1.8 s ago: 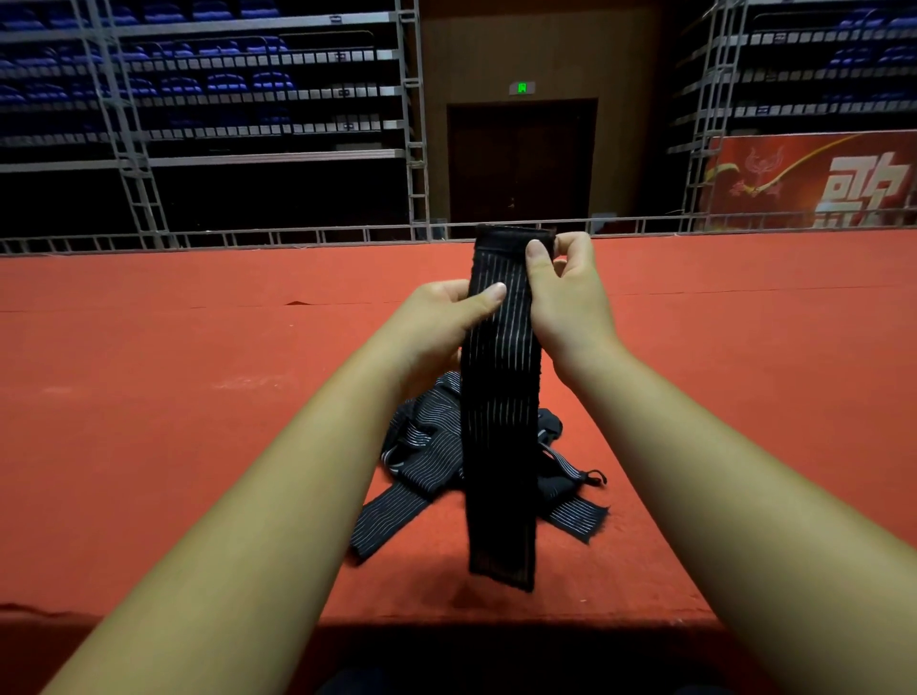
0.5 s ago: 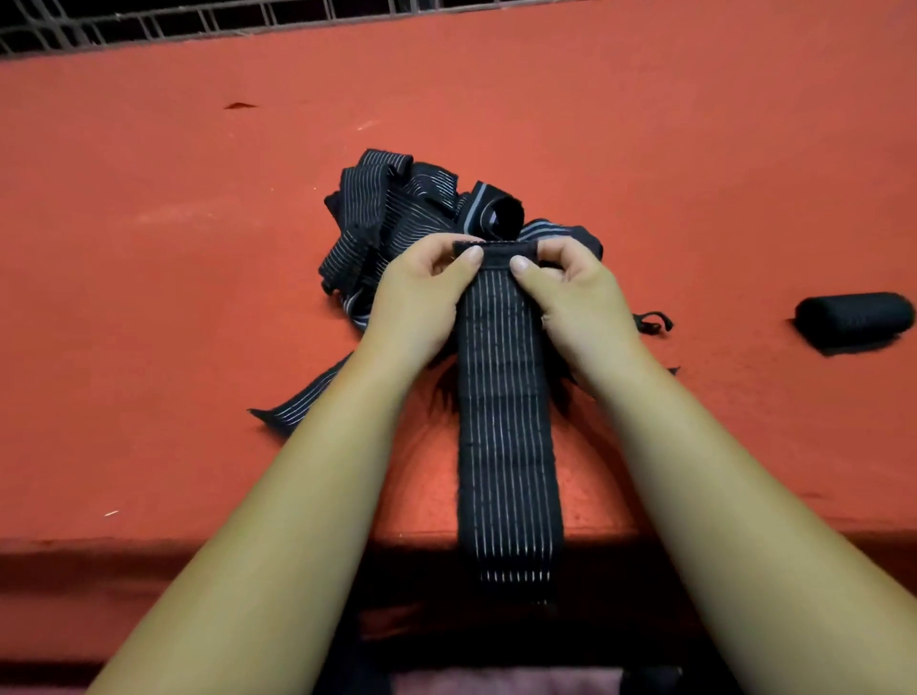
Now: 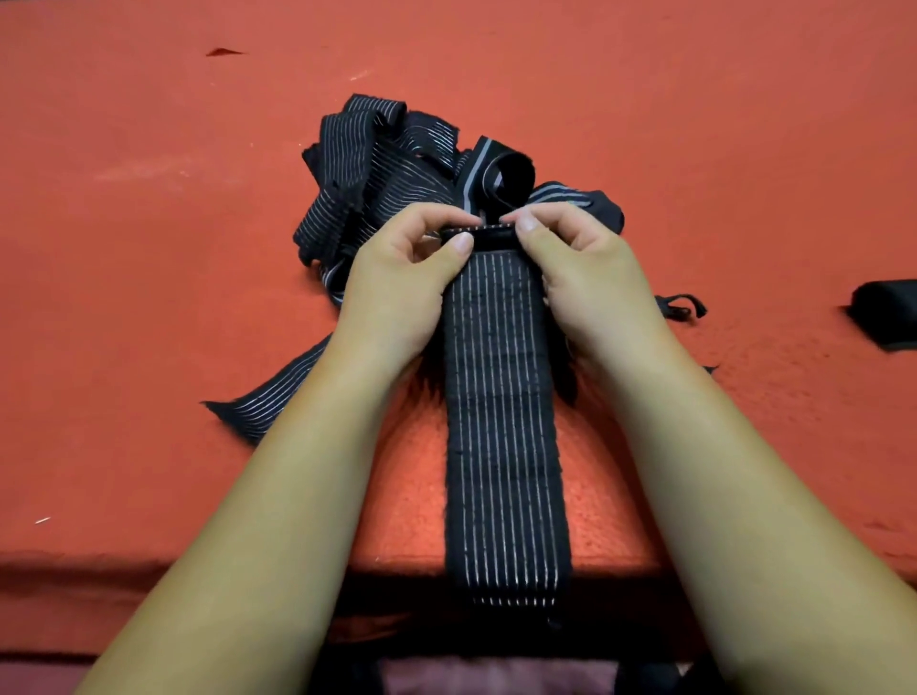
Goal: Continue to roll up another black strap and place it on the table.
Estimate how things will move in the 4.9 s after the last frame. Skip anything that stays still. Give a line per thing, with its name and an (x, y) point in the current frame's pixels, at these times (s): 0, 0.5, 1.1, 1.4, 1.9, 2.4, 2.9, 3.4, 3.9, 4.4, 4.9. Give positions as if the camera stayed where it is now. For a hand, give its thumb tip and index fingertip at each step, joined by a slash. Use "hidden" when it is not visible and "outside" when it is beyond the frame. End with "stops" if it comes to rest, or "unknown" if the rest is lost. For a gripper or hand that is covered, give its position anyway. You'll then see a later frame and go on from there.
black pinstriped strap: (500, 401) (503, 400) (500, 398) (503, 399) (502, 403) (511, 397) (506, 399) (505, 393) (498, 377) (497, 378) (511, 374)
left hand: (469, 244)/(478, 226) (469, 246)/(479, 229) (461, 249)/(467, 224) (468, 258)/(472, 229) (466, 258)/(476, 246) (471, 246)/(470, 212) (482, 247)/(493, 245) (463, 247)/(474, 212) (446, 243)/(451, 199) (452, 248)/(458, 201) (469, 262)/(488, 218)
right hand: (521, 224)/(503, 231) (533, 237)/(513, 226) (523, 250)/(514, 215) (528, 214)/(510, 224) (516, 245)/(516, 223) (547, 227)/(509, 240) (541, 225)/(521, 202) (511, 248)/(530, 171) (486, 327)/(484, 251) (488, 260)/(487, 244) (535, 200)/(516, 199)

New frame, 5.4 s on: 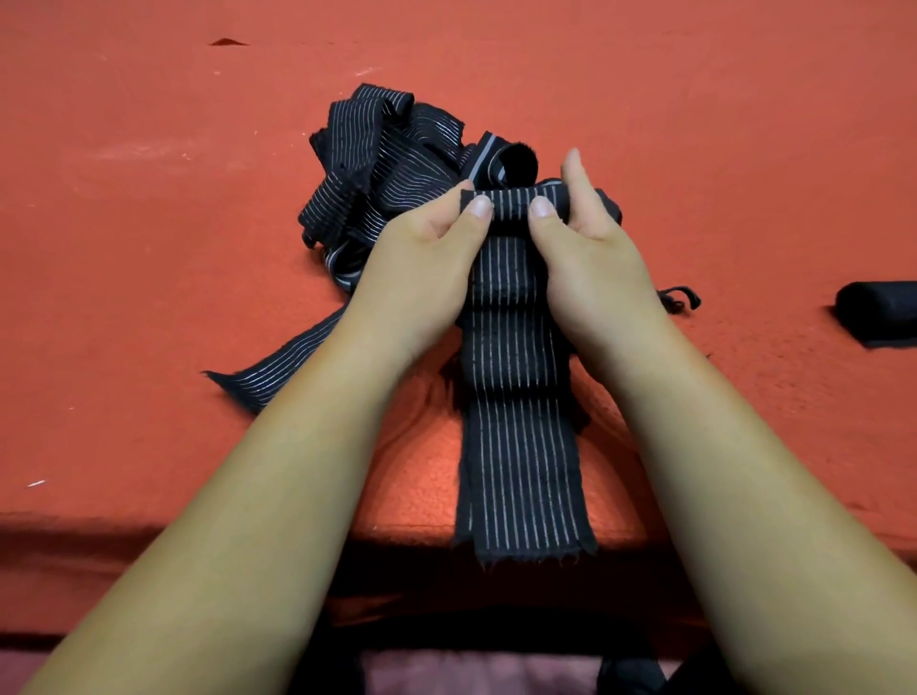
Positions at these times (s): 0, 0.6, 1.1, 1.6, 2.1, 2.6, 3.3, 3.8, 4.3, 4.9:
black pinstriped strap: (516, 351) (512, 326) (512, 296) (498, 283) (505, 275) (511, 263) (506, 265) (517, 258) (523, 233) (550, 232)
left hand: (481, 209)/(514, 203) (483, 230)/(487, 182) (480, 240)/(504, 216) (479, 161)/(493, 214) (480, 196)/(464, 156) (492, 202)/(483, 162) (491, 216)/(507, 208) (500, 207)/(517, 201) (496, 244)/(514, 183) (516, 202)/(531, 214)
right hand: (535, 197)/(573, 150) (558, 185)/(533, 196) (554, 226)/(548, 175) (541, 252)/(528, 189) (536, 212)/(500, 211) (550, 196)/(522, 191) (541, 257)/(548, 199) (559, 181)/(542, 174) (549, 202)/(530, 201) (573, 253)/(577, 200)

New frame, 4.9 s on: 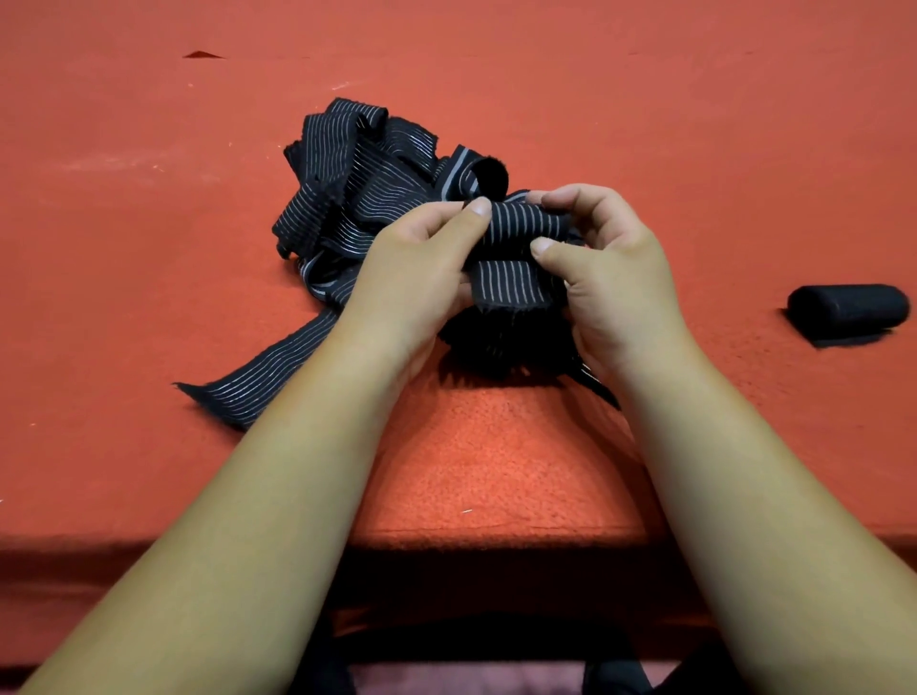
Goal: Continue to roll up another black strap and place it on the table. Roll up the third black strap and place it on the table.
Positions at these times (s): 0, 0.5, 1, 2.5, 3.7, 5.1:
black pinstriped strap: (513, 241) (643, 244) (814, 311) hidden (915, 349) (915, 349)
black pinstriped strap: hidden (649, 343) (649, 343) (649, 343) (591, 348) hidden
left hand: (482, 212)/(497, 224) (617, 265)/(622, 215) (777, 321)/(752, 296) (749, 323)/(774, 317) (530, 329)/(531, 307) (567, 303)/(554, 203)
right hand: (537, 260)/(539, 210) (678, 237)/(657, 227) (876, 316)/(843, 273) outside/(894, 273) (575, 284)/(558, 284) unknown

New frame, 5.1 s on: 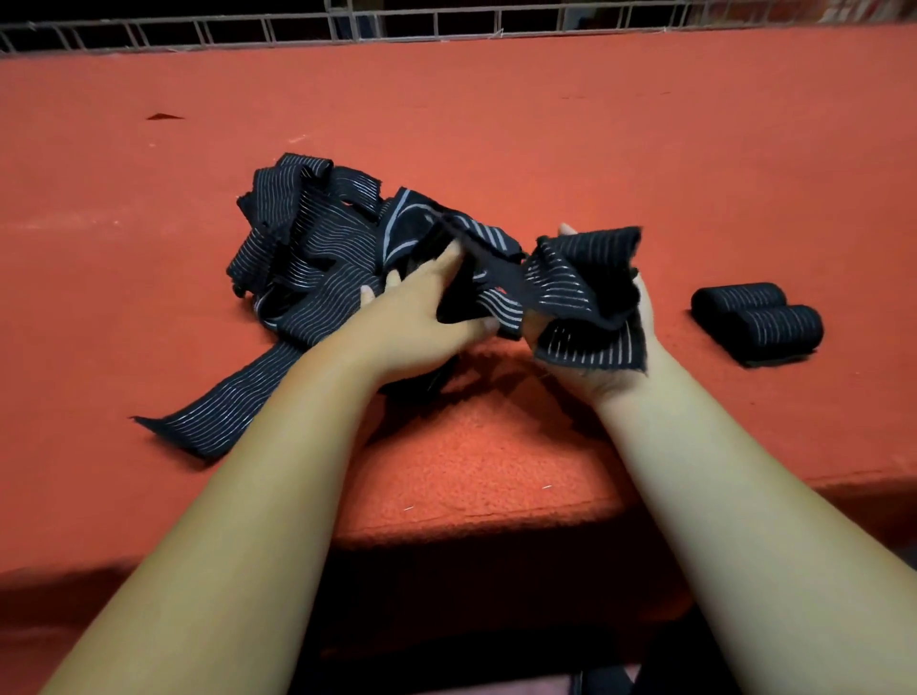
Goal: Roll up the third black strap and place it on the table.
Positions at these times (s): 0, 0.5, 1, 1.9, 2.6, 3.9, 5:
black pinstriped strap: hidden hidden (555, 281) (476, 348) (501, 394) (482, 374) (460, 377)
black pinstriped strap: (418, 364) (418, 364) (418, 364) (418, 364) (411, 354) (390, 401) (378, 403)
left hand: (490, 317)/(473, 233) (470, 302)/(463, 252) (466, 298)/(469, 297) (437, 248)/(436, 243) (410, 316)/(377, 312) (396, 330)/(425, 347) (409, 295)/(419, 293)

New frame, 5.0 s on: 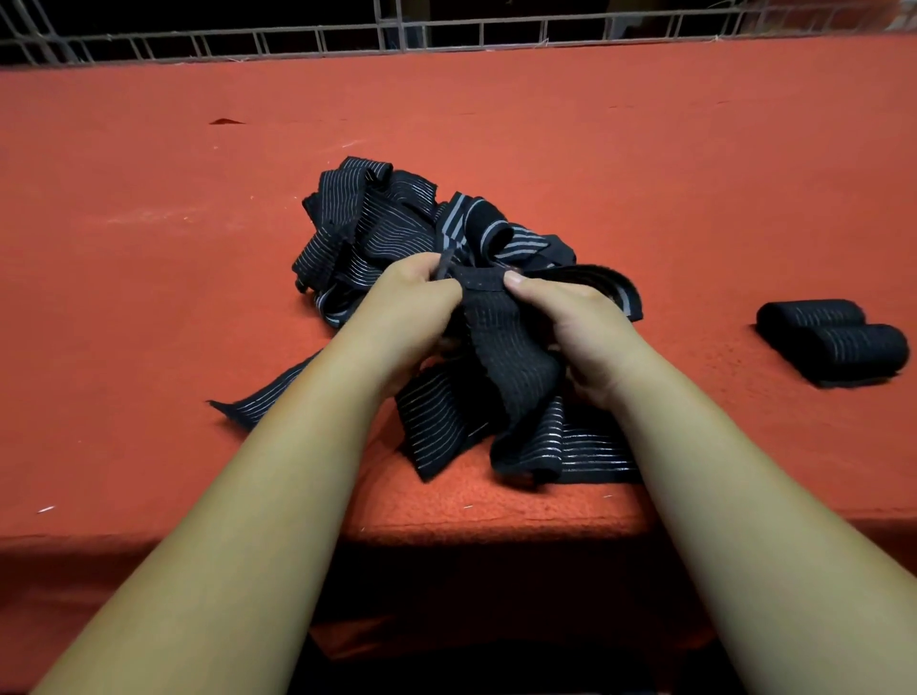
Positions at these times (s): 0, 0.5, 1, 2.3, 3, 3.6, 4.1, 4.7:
black pinstriped strap: (526, 380) (545, 377) (540, 367) (546, 174) (479, 174) (495, 120) (514, 169) (511, 184)
black pinstriped strap: (444, 401) (474, 368) (482, 370) hidden hidden hidden hidden hidden
left hand: (473, 297)/(483, 295) (445, 278)/(436, 270) (465, 255)/(467, 255) unknown
right hand: (510, 282)/(488, 294) (531, 275)/(510, 282) (552, 255)/(526, 266) unknown

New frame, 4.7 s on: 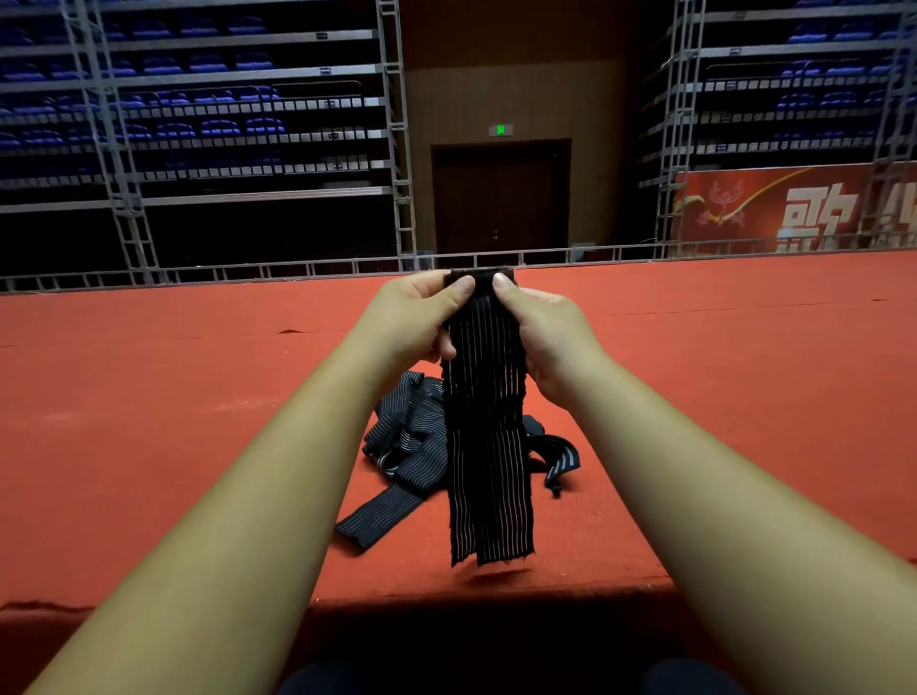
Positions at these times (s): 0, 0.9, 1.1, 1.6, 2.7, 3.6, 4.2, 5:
black pinstriped strap: (489, 416) (494, 426) (490, 424) (478, 480) (486, 530) stops
left hand: (467, 281)/(480, 294) (481, 353)/(482, 359) (484, 391)/(486, 389) (500, 457)/(508, 455) (466, 447)/(470, 444) stops
right hand: (494, 282)/(479, 301) (517, 278)/(508, 305) (527, 290)/(509, 314) (523, 332)/(512, 352) (484, 450)/(476, 447) (487, 436)/(481, 449) (490, 432)/(486, 458) (493, 431)/(485, 451)

